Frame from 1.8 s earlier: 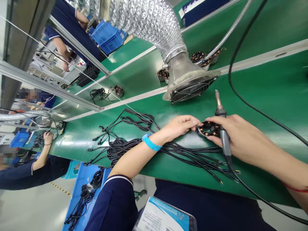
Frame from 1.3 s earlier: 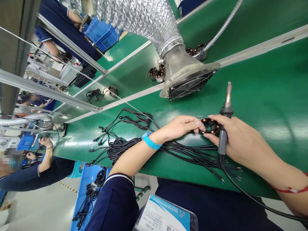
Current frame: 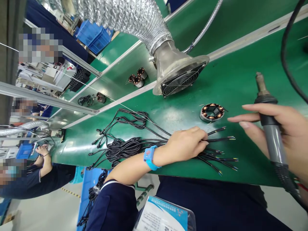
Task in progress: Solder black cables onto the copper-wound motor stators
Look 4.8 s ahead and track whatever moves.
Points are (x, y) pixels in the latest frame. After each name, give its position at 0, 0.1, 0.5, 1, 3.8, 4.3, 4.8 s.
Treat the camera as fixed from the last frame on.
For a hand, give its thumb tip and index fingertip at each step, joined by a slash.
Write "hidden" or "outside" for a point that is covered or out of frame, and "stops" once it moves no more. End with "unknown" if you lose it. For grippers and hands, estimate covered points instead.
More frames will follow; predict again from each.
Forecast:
soldering iron: (270, 128) (269, 126) (262, 125) (245, 126) hidden (219, 118) (209, 115)
thin silver solder wire: (120, 105) (120, 104) (118, 108) (117, 107) (127, 109) (125, 107) (123, 106)
left hand: (205, 142)/(202, 141) (207, 141)/(202, 139) (208, 148)/(200, 142) (204, 124)/(200, 126) (188, 114)/(185, 117) stops
right hand: (240, 127)/(241, 107) (237, 130)/(239, 109) (229, 130)/(234, 108) (214, 131)/(220, 111) unknown

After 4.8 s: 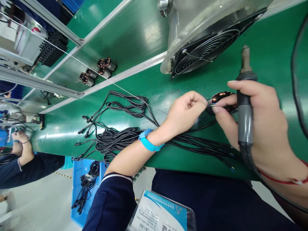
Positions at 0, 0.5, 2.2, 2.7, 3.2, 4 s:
soldering iron: (245, 103) (253, 100) hidden hidden hidden (252, 120)
thin silver solder wire: (116, 85) (114, 84) (123, 90) (124, 91) (122, 90) (121, 87)
left hand: (206, 102)/(204, 105) (206, 102)/(201, 106) (207, 114)/(205, 116) (206, 115)/(206, 115) (205, 114)/(206, 115) (215, 109)/(209, 112)
right hand: (215, 108)/(228, 83) (225, 109)/(250, 80) unknown

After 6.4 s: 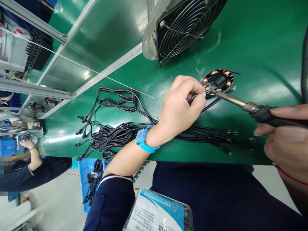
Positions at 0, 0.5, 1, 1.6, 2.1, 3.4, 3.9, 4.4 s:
soldering iron: hidden hidden hidden (233, 90) (240, 91) (266, 79) hidden hidden
copper-wound motor stator: (218, 82) (218, 82) (215, 85) (212, 88) (217, 98) (144, 70) stops
black cable: (119, 99) (118, 99) (116, 101) (114, 102) (114, 101) (101, 102) (112, 99) (112, 99)
thin silver solder wire: (111, 79) (110, 78) (106, 76) (95, 88) (96, 90) (68, 70) (66, 54) (68, 78)
left hand: (197, 94)/(202, 98) (198, 93)/(204, 97) (198, 93)/(203, 96) (196, 96)/(190, 99) (206, 93)/(197, 100) (142, 90)/(143, 91) (171, 103)/(155, 116) (199, 100)/(195, 111)

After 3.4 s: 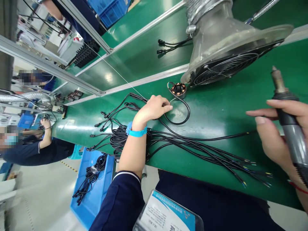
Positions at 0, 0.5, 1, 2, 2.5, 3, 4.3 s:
soldering iron: (289, 122) hidden hidden (263, 124) (254, 123) (267, 121) outside
copper-wound motor stator: hidden hidden outside (235, 126) (230, 127) (241, 122) (245, 116)
black cable: (134, 105) (146, 106) stops
black cable: (207, 139) (207, 139) (215, 139) (199, 137) (199, 137) (199, 137) (229, 142)
thin silver solder wire: (120, 76) (135, 70) (121, 82) (130, 80) (131, 86) (132, 88) (138, 81)
left hand: (170, 104)/(169, 104) (201, 121)/(182, 127) (224, 125)/(217, 133) (222, 120)/(221, 125) (224, 113)/(220, 122) (234, 128)/(229, 136) (244, 122)/(237, 133)

